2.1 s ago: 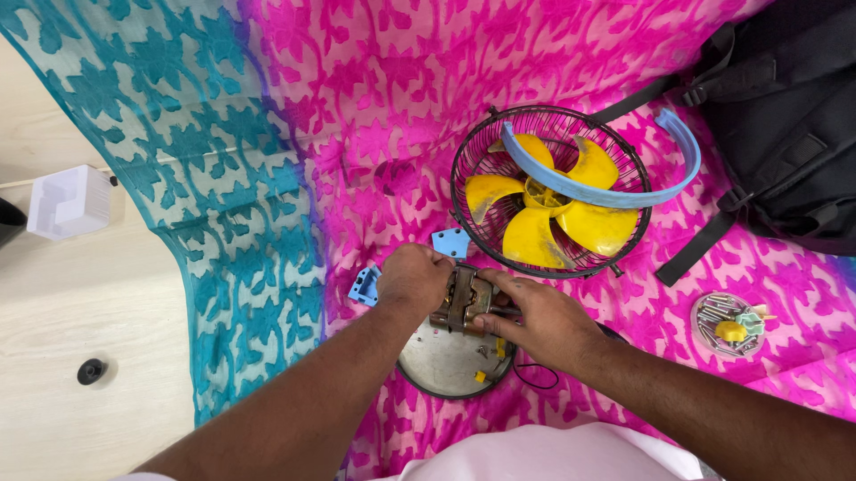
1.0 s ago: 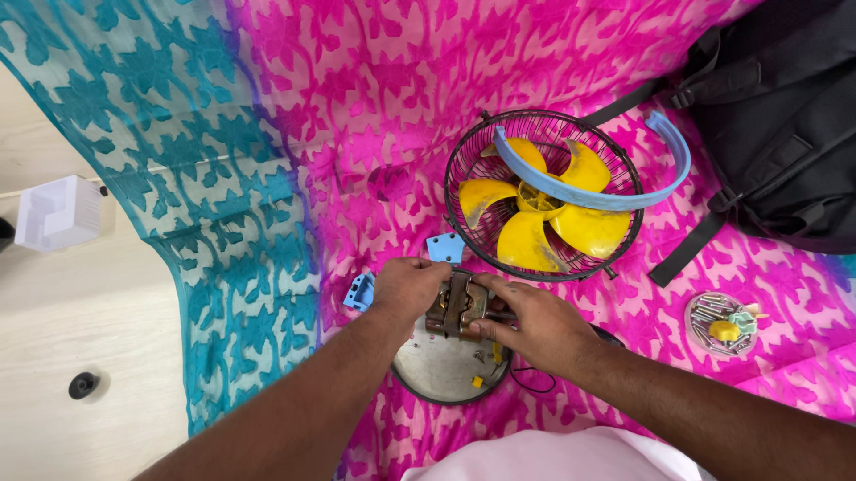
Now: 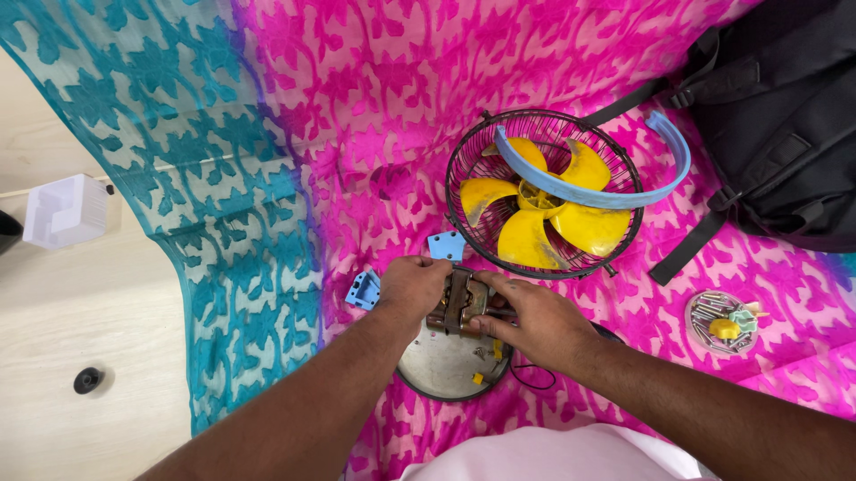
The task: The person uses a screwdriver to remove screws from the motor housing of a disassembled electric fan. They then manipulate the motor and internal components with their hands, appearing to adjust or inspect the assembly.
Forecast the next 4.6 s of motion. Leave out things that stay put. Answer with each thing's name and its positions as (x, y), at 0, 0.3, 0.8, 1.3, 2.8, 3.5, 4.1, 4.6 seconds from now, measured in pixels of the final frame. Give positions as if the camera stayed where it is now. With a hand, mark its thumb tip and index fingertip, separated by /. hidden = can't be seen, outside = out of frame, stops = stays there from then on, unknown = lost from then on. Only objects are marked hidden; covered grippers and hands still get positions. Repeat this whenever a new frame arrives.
black-handled screwdriver: hidden hidden hidden (544, 306) (554, 292) (548, 294) (554, 292) (558, 294)
left hand: (447, 271)/(442, 275) (442, 269)/(438, 268) (484, 299)/(444, 267) (486, 308)/(448, 263) (473, 300)/(429, 261) (476, 299)/(429, 260) (476, 301)/(429, 262) (466, 306)/(423, 263)
right hand: (474, 327)/(475, 275) (474, 325)/(474, 273) (484, 333)/(481, 270) (563, 337)/(566, 305) (590, 321)/(578, 295) (581, 321)/(570, 299) (593, 320)/(582, 292) (592, 325)/(577, 284)

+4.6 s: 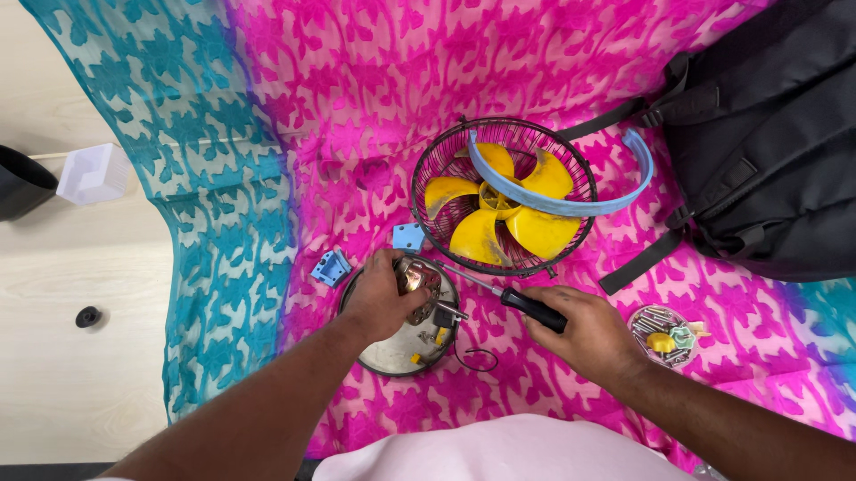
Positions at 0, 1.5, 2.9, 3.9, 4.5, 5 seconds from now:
black-handled screwdriver: (504, 294) (493, 289) stops
right hand: (530, 326)/(524, 288) (519, 320)/(512, 284) (520, 316)/(521, 291) stops

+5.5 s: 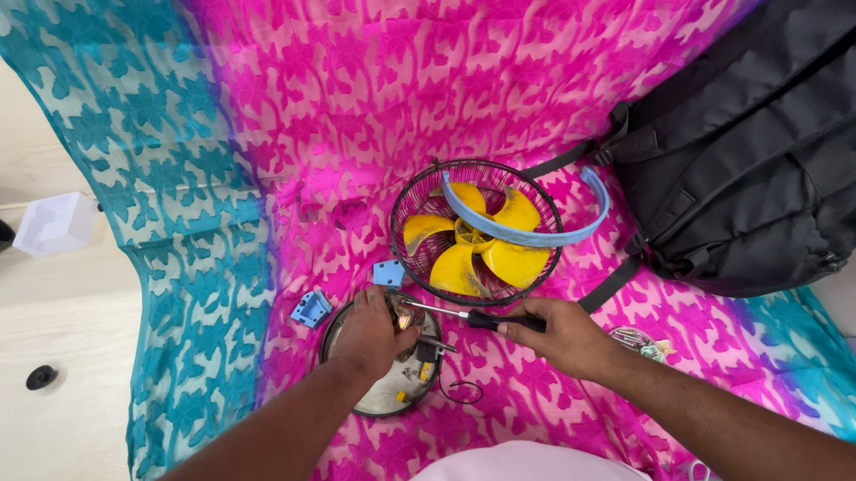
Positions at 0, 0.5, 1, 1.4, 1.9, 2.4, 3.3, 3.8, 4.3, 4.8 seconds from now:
metal fan motor: (397, 325) (397, 323) (396, 323) (399, 322) (399, 323) (388, 357) (385, 347) stops
black-handled screwdriver: (471, 318) (470, 319) (478, 319) (471, 328) (474, 328) (510, 338) (519, 346) (477, 310) (461, 293) (452, 292)
left hand: (416, 333)/(376, 290) (417, 332)/(379, 291) (409, 337)/(388, 290) (413, 335)/(385, 287) (412, 337)/(381, 288) (420, 323)/(387, 308) (420, 310)/(395, 288) (387, 306)/(381, 304) (375, 317)/(370, 320) (376, 325)/(375, 323)
right hand: (507, 336)/(513, 331) (501, 329)/(510, 343) (510, 331)/(515, 333) (499, 361)/(508, 344) (502, 347)/(509, 349) (541, 366)/(542, 358) (547, 379)/(548, 367) (502, 342)/(498, 321) (452, 322)/(455, 323) (438, 317)/(437, 314)

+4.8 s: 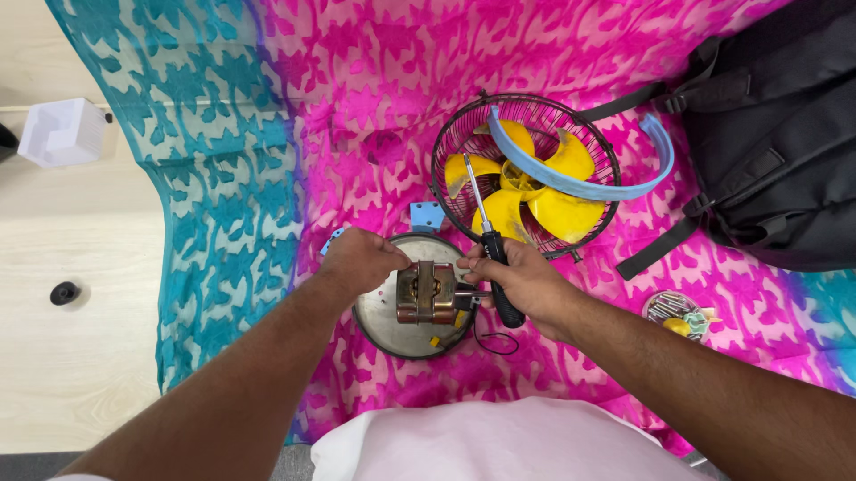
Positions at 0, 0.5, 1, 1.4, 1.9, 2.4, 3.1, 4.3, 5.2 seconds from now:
black-handled screwdriver: (490, 237) (474, 241) (457, 246) (461, 251) (462, 252) (462, 253) (462, 252) (465, 259) (465, 259)
left hand: (400, 265)/(398, 263) (406, 265)/(381, 270) (403, 266)/(405, 264) (400, 268)/(387, 269) (401, 277)/(403, 272) (396, 276)/(389, 279) (402, 271)/(386, 281) (396, 255)/(402, 272) (437, 308)/(401, 264)
right hand: (474, 262)/(471, 259) (459, 269)/(449, 268) (448, 276)/(433, 269) (451, 282)/(432, 274) (453, 284)/(433, 276) (453, 285)/(435, 277) (451, 283)/(432, 278) (452, 289)/(432, 280) (459, 288)/(437, 281)

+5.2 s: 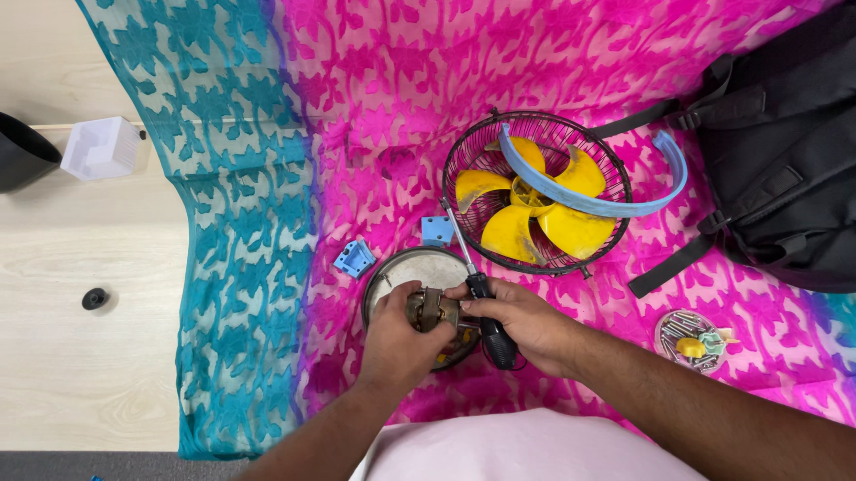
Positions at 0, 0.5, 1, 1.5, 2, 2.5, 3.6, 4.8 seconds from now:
metal fan motor: (431, 313) (427, 306) (419, 296) (417, 295) (415, 295) (414, 296) (422, 318) (429, 332)
black-handled screwdriver: (475, 278) (498, 281) (503, 310) (505, 309) (502, 308) (502, 311) (461, 268) (504, 305)
left hand: (447, 325)/(413, 281) (446, 320)/(411, 278) (438, 310)/(406, 268) (437, 309)/(406, 266) (435, 309)/(405, 266) (434, 308)/(408, 266) (425, 288)/(426, 292) (423, 288)/(421, 288)
right hand: (468, 306)/(447, 299) (501, 304)/(491, 284) (516, 338)/(515, 310) (519, 336)/(512, 306) (512, 329)/(519, 320) (509, 322)/(522, 338) (451, 293)/(466, 302) (509, 332)/(512, 326)

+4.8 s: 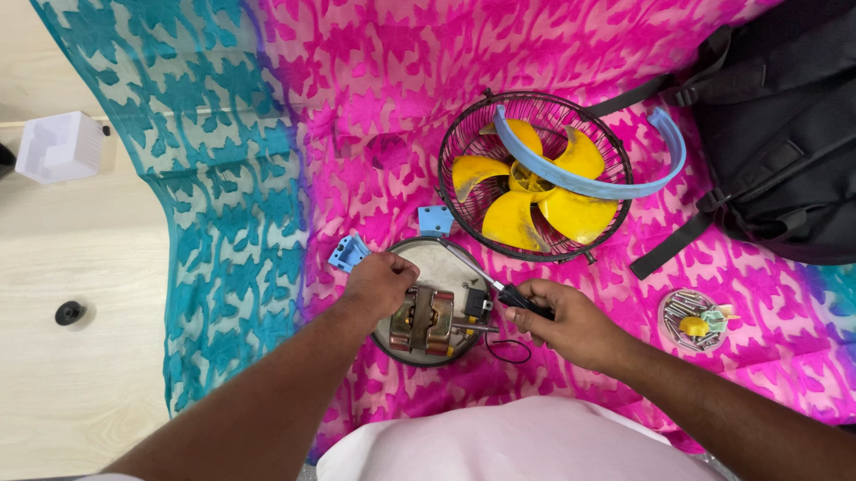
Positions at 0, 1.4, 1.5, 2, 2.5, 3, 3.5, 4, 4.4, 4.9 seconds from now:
metal fan motor: (423, 321) (422, 322) (421, 322) (423, 325) (418, 320) (418, 303) (415, 307) stops
black-handled screwdriver: (503, 290) (445, 264) (445, 264) (448, 265) (447, 231) (486, 211) (461, 221) (496, 206) (539, 225) (542, 285)
left hand: (414, 275)/(412, 275) (406, 279)/(399, 281) (403, 275)/(396, 276) (408, 291)/(405, 297) (452, 339)/(387, 295) (445, 301)/(410, 262) (443, 309)/(411, 256) (450, 308)/(415, 265) (449, 318)/(425, 285) (440, 309)/(420, 284)
right hand: (510, 318)/(511, 310) (435, 291)/(444, 293) (440, 288)/(449, 295) (438, 295)/(448, 297) (445, 259)/(441, 259) (469, 239)/(466, 233) (448, 255)/(447, 241) (480, 231)/(485, 228) (527, 253)/(532, 249) (542, 313)/(546, 294)

